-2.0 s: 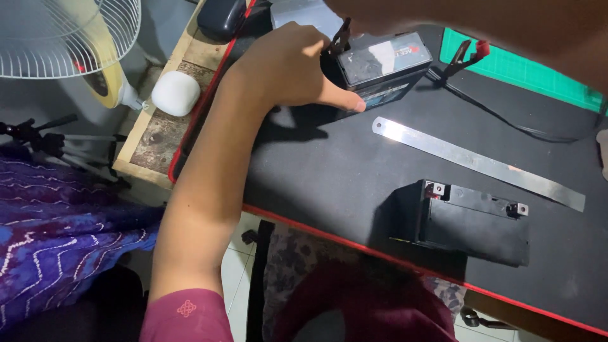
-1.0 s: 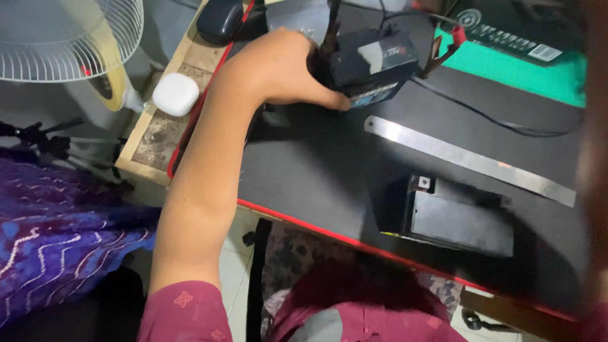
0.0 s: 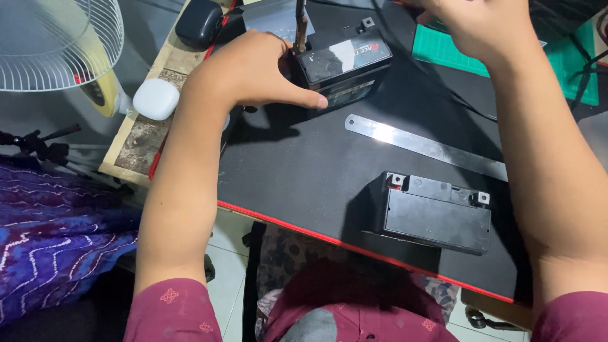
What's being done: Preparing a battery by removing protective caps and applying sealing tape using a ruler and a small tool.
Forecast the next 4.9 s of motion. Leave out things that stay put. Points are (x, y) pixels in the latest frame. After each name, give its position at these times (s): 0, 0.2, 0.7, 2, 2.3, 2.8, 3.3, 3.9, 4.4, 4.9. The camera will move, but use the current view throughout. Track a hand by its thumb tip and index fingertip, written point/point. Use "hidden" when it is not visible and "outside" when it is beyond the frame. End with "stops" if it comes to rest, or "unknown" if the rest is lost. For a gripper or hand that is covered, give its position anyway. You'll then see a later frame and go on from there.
red alligator clamp: (395, 14) (387, 5) (376, 15) hidden (384, 6) stops
left hand: (322, 108)/(297, 84) (323, 107)/(300, 81) (321, 108)/(301, 84) (322, 109)/(305, 78) (323, 107)/(297, 84) (335, 102)/(306, 50) (336, 87)/(313, 32) (325, 93)/(316, 24) (247, 16)/(238, 16) (312, 47)/(261, 51)
right hand: outside/(408, 3) outside/(418, 15) outside/(408, 7) unknown

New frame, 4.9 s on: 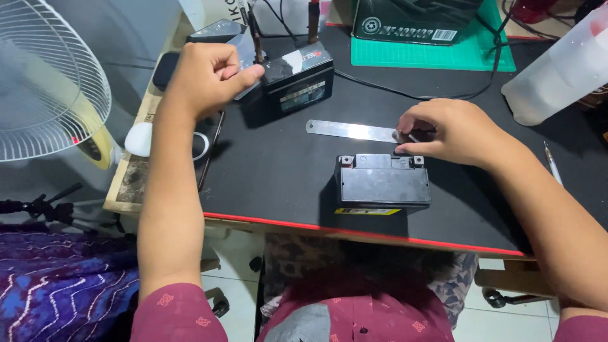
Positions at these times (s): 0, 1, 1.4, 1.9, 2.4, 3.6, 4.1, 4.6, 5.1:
steel ruler: (385, 134) (380, 134) (380, 133) (388, 133) (398, 113) (434, 54) stops
left hand: (258, 72)/(218, 82) (320, 107)/(284, 113) (341, 139)/(326, 140) (340, 138)/(339, 119) (348, 119)/(330, 123) (370, 76)/(368, 42) unknown
right hand: (401, 151)/(405, 137) (401, 145)/(401, 134) (401, 142)/(400, 134) (416, 147)/(422, 130) (429, 97)/(432, 101) (411, 140)/(407, 118) (412, 140)/(408, 118) (412, 142)/(407, 118) (416, 122)/(414, 115)

